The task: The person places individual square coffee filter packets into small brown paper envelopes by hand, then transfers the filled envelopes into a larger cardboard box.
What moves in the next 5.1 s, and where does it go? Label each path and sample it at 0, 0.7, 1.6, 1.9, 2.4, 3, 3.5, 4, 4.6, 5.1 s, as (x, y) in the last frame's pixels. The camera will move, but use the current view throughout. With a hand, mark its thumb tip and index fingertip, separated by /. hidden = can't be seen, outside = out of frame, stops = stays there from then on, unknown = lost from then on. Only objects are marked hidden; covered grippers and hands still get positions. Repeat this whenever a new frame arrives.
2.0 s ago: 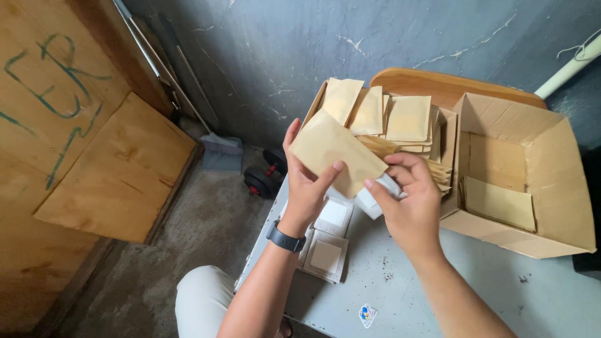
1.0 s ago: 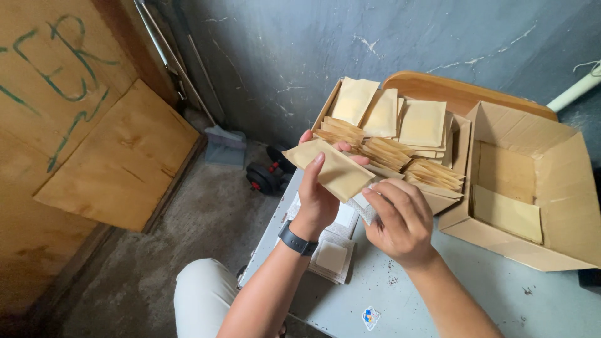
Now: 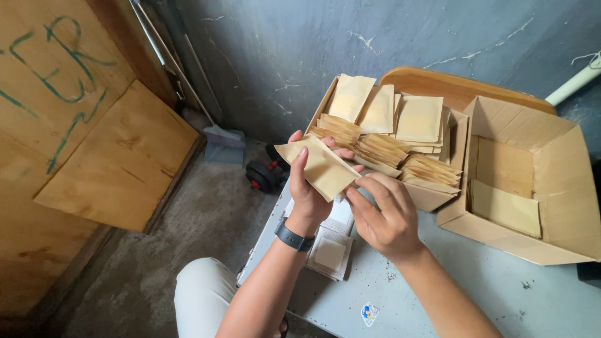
brown paper envelope: (319, 167) (327, 171) (387, 176) (404, 173) (384, 172) (374, 175) (371, 172) (367, 173) (354, 166) (334, 171)
left hand: (303, 149)/(301, 130) (312, 156)/(306, 132) (353, 167)/(362, 160) (385, 196)/(386, 169) (377, 182)/(356, 143) (359, 164)/(355, 153) (327, 152)/(343, 153) (327, 146)/(347, 146) (349, 176)/(344, 124) (351, 187)/(348, 127)
right hand: (346, 190)/(346, 189) (355, 190)/(354, 194) (391, 181)/(397, 181) (445, 174)/(453, 179) (407, 182)/(417, 193) (407, 184)/(403, 175) (385, 187)/(389, 173) (387, 194)/(384, 192) (375, 186)/(373, 182) (348, 204)/(347, 202)

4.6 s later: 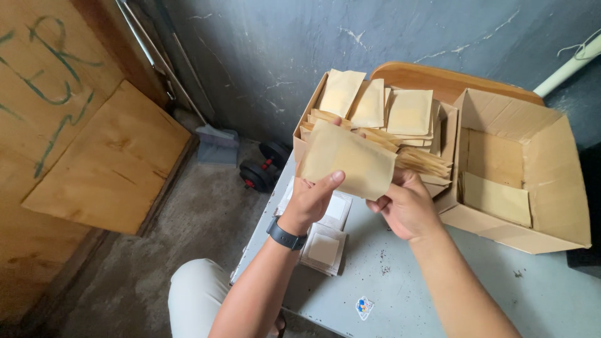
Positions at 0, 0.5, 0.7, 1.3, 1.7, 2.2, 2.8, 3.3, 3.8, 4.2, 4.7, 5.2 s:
brown paper envelope: (347, 161) (327, 167) (332, 167) (335, 171) (334, 162) (368, 148) (389, 167) (368, 179) (358, 176) (439, 117) (412, 114) (412, 114)
left hand: (342, 171)/(336, 119) (344, 182)/(340, 122) (350, 187)/(346, 127) (355, 191)/(359, 136) (344, 169)/(359, 131) (359, 157)/(356, 158) (391, 189)/(381, 184) (359, 159)/(360, 170) (353, 156)/(353, 170) (348, 152)/(356, 164) (349, 153)/(355, 165) (356, 160)/(361, 163)
right hand: (369, 181)/(367, 177) (343, 201)/(342, 198) (349, 198)/(348, 199) (351, 195)/(353, 200) (382, 171)/(358, 175) (393, 161)/(417, 147) (404, 156)/(406, 151) (378, 171)/(384, 196) (366, 183)/(374, 201) (452, 126)/(448, 142) (432, 117)/(460, 98) (500, 224)/(496, 184)

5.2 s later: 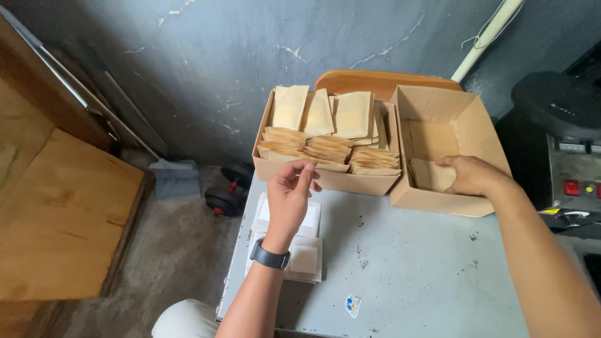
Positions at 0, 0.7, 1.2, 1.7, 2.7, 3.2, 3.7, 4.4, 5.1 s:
brown paper envelope: (432, 175) (444, 172) (461, 132) (353, 193) (313, 163) (322, 165) (314, 169) (286, 179) (264, 186)
left hand: (311, 164)/(316, 167) (316, 166)/(319, 170) (323, 171)/(325, 173) (337, 190)/(333, 188) (319, 175)/(317, 178) (322, 173)/(318, 185) (316, 172)/(317, 182) (261, 161)/(274, 143) (265, 170)/(257, 142)
right hand: (447, 194)/(437, 161) (444, 193)/(441, 180) (467, 135)/(467, 141) (354, 190)/(350, 166) (325, 188)/(315, 171) (327, 179)/(327, 178) (332, 178)/(323, 176) (314, 195)/(315, 200) (300, 217)/(303, 214)

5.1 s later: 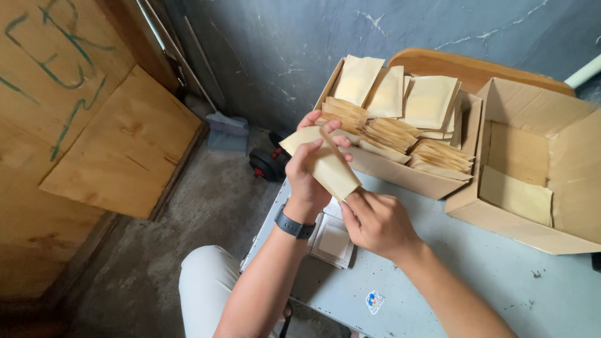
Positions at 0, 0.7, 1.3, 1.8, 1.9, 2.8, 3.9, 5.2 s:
brown paper envelope: (324, 161) (291, 150) (294, 147) (304, 147) (311, 148) (334, 151) (336, 155) (331, 152)
white coffee filter packet: (334, 207) (344, 201) (354, 191) (363, 187) (362, 188) (373, 197) (378, 198) (374, 185)
left hand: (320, 144)/(319, 113) (279, 132)/(276, 106) (280, 131)/(275, 104) (289, 131)/(281, 99) (296, 132)/(287, 99) (338, 148)/(311, 99) (344, 153)/(316, 103) (341, 150)/(305, 103)
right hand: (346, 202)/(349, 200) (340, 211)/(351, 183) (355, 194)/(361, 178) (368, 173)/(365, 169) (367, 173)/(364, 170) (371, 170)/(373, 169) (374, 171)/(381, 164) (369, 179)/(372, 152)

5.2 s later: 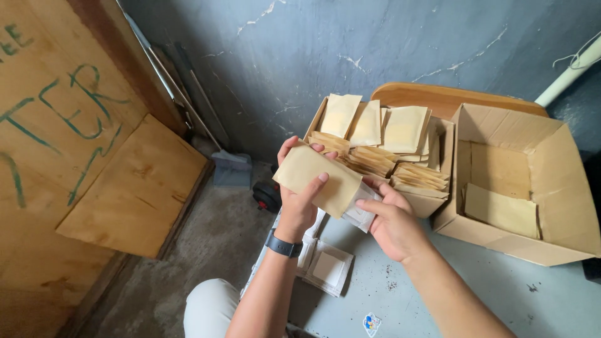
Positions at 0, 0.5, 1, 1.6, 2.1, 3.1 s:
brown paper envelope: (317, 179) (318, 181) (339, 165) (308, 183) (306, 183) (312, 190)
white coffee filter packet: (362, 207) (356, 209) (382, 190) (330, 212) (322, 212) hidden
left hand: (325, 177)/(292, 139) (325, 178)/(293, 140) (319, 166)/(293, 139) (288, 167)/(290, 148) (286, 167)/(292, 149) (302, 171)/(304, 141)
right hand: (356, 202)/(358, 177) (349, 210)/(345, 187) (373, 189)/(376, 177) (341, 205)/(336, 205) (334, 212)/(328, 203) (340, 215)/(333, 208)

